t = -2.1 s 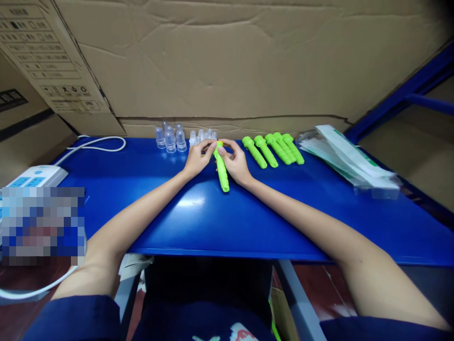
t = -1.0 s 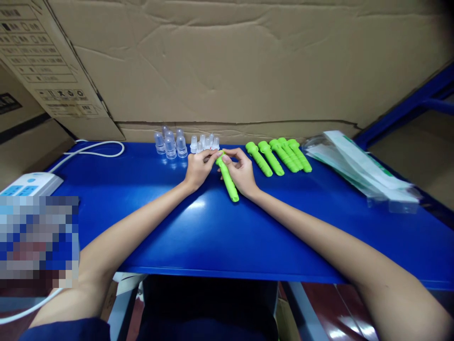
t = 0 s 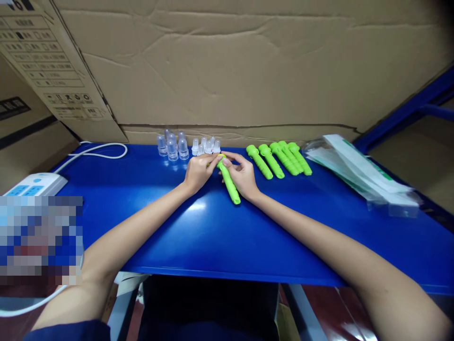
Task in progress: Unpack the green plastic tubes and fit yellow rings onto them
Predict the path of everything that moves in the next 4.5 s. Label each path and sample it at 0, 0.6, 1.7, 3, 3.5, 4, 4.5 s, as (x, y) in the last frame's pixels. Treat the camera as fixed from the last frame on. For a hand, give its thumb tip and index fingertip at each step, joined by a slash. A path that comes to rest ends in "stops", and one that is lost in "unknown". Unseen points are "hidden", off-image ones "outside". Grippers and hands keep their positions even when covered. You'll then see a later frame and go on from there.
green plastic tube: (229, 181) (233, 180) (224, 171) (218, 166) (217, 168) stops
yellow ring: (221, 156) (225, 156) (225, 147) (220, 143) (221, 146) stops
left hand: (220, 158)/(223, 157) (222, 164)/(225, 161) (222, 153)/(220, 151) (219, 156)/(216, 147) (221, 156)/(214, 152) stops
right hand: (221, 159)/(220, 154) (226, 157)/(228, 159) (222, 156)/(229, 153) (219, 164)/(222, 141) (217, 166)/(221, 151) (218, 166)/(223, 151) (224, 158)/(225, 151)

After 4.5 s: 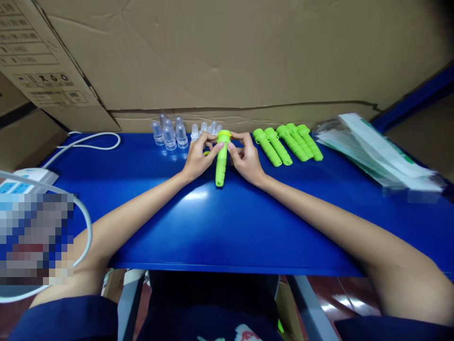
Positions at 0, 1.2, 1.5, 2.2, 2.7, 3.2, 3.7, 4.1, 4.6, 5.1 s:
green plastic tube: (222, 160) (222, 160) (221, 161) (223, 158) (229, 155) (230, 153) (228, 155) stops
left hand: (226, 144)/(218, 142) (227, 145)/(228, 132) (227, 145)/(228, 132) (224, 148)/(207, 127) (229, 150)/(217, 135) (228, 149)/(223, 131) (228, 148)/(225, 134) (229, 151)/(219, 134) (225, 145)/(217, 138) (227, 146)/(219, 147)
right hand: (228, 146)/(228, 137) (224, 149)/(226, 138) (225, 148)/(226, 140) (221, 158)/(222, 128) (217, 159)/(228, 123) (219, 156)/(230, 126) (219, 156)/(227, 127) (219, 156)/(226, 131) (216, 162)/(224, 137) (217, 160)/(226, 134)

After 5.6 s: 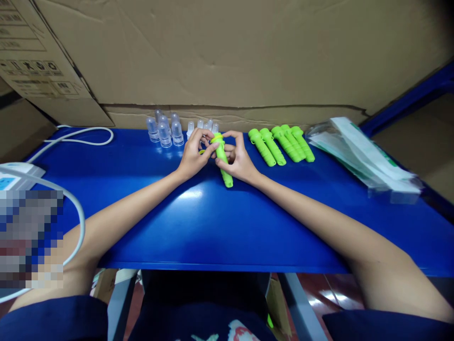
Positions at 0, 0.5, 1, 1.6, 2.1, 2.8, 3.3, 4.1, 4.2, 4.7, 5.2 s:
yellow ring: (216, 136) (219, 143) (218, 142) (218, 142) (216, 142) (211, 148) (217, 138) (219, 136) (220, 136) (219, 135) (220, 132)
left hand: (220, 145)/(213, 139) (224, 149)/(216, 143) (219, 149)/(216, 143) (219, 148)/(214, 143) (215, 141)/(215, 134) (213, 137)/(214, 140) (207, 133)/(209, 132) (222, 144)/(210, 137) stops

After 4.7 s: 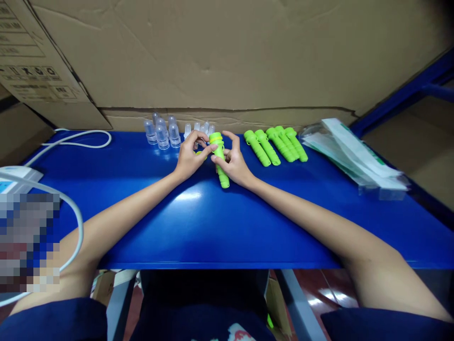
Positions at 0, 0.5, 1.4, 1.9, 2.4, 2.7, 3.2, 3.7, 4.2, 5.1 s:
right hand: (210, 156)/(220, 136) (211, 154)/(221, 137) (211, 155)/(225, 144) (211, 156)/(222, 142) (211, 156)/(222, 142) (210, 157)/(222, 145) (208, 157)/(223, 141) (220, 142)/(214, 147) (209, 156)/(213, 148) (210, 156)/(221, 141)

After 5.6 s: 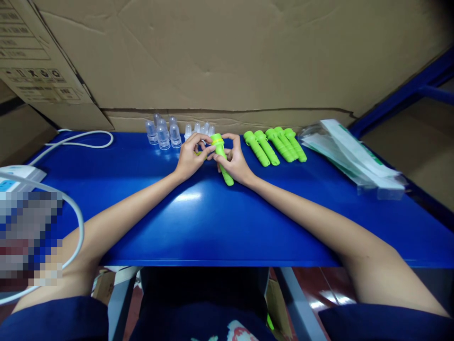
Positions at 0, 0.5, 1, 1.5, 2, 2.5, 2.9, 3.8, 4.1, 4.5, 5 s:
right hand: (210, 155)/(221, 140) (210, 152)/(217, 135) (216, 147)/(218, 136) (212, 151)/(220, 139) (210, 155)/(222, 140) (213, 144)/(212, 143) stops

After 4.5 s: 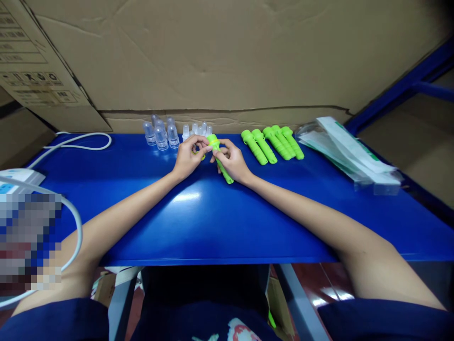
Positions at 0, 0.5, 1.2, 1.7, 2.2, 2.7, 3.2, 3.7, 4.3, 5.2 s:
left hand: (214, 146)/(208, 146) (215, 145)/(205, 143) (214, 147)/(209, 136) (214, 147)/(208, 137) (214, 147)/(208, 138) (215, 147)/(208, 138) (214, 147)/(209, 137) (214, 147)/(209, 137) (214, 146)/(209, 137) (214, 145)/(208, 142)
right hand: (209, 149)/(213, 145) (209, 148)/(212, 143) (209, 148)/(209, 144) (209, 149)/(208, 146) (210, 149)/(208, 147) (209, 150)/(208, 147) (211, 147)/(208, 146) (211, 147)/(207, 146) (211, 147)/(207, 146) (218, 143)/(220, 139)

